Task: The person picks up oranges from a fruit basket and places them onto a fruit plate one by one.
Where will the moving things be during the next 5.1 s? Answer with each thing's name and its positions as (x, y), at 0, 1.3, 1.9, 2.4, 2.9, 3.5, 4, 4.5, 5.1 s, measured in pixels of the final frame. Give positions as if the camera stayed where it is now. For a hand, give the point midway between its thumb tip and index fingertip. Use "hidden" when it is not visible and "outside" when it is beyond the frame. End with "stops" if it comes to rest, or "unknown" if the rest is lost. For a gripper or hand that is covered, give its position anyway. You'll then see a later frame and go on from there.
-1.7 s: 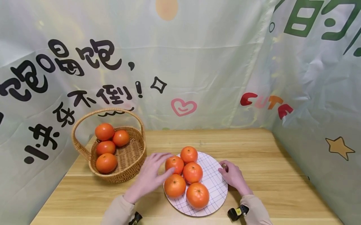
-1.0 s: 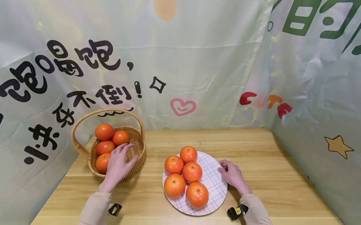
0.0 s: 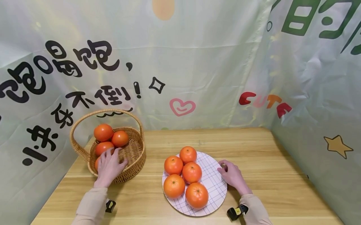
orange: (103, 163) (115, 160) (120, 159) (120, 156) (119, 154) (124, 152) (134, 152) (144, 152) (155, 150)
left hand: (125, 155) (124, 158) (128, 156) (126, 152) (125, 152) (131, 150) (141, 149) (151, 150) (162, 149)

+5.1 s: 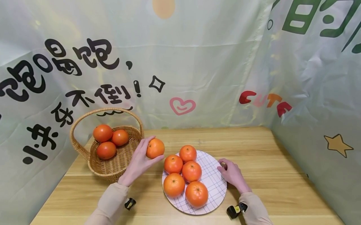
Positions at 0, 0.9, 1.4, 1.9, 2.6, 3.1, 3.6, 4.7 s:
orange: (155, 149) (183, 142) (200, 145) (207, 152) (206, 158) stops
left hand: (162, 147) (191, 140) (207, 145) (214, 154) (213, 158) (213, 157) (212, 155) (130, 136)

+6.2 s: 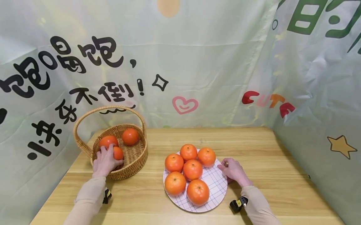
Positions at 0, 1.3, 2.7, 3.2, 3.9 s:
orange: (114, 154) (124, 143) (160, 146) (176, 151) (199, 157)
left hand: (121, 155) (129, 139) (166, 146) (183, 152) (206, 158)

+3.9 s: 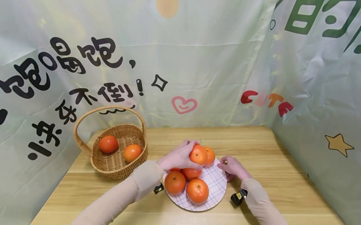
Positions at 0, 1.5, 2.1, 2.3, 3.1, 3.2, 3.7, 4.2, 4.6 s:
orange: (198, 156) (216, 173) (215, 174) stops
left hand: (205, 157) (222, 173) (222, 177) (221, 178) (220, 177) (220, 176) (221, 172) (185, 143) (145, 135)

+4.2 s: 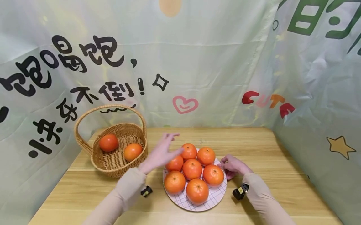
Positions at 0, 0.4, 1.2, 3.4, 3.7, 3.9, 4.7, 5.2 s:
orange: (133, 153) (133, 153) (133, 152) hidden (131, 140) (131, 139) (151, 139) (171, 145)
left hand: (185, 143) (146, 134) (137, 143) unknown

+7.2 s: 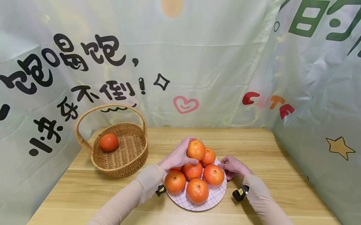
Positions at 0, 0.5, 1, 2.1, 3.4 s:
left hand: (201, 151) (202, 151) (203, 151) (181, 138) (121, 136)

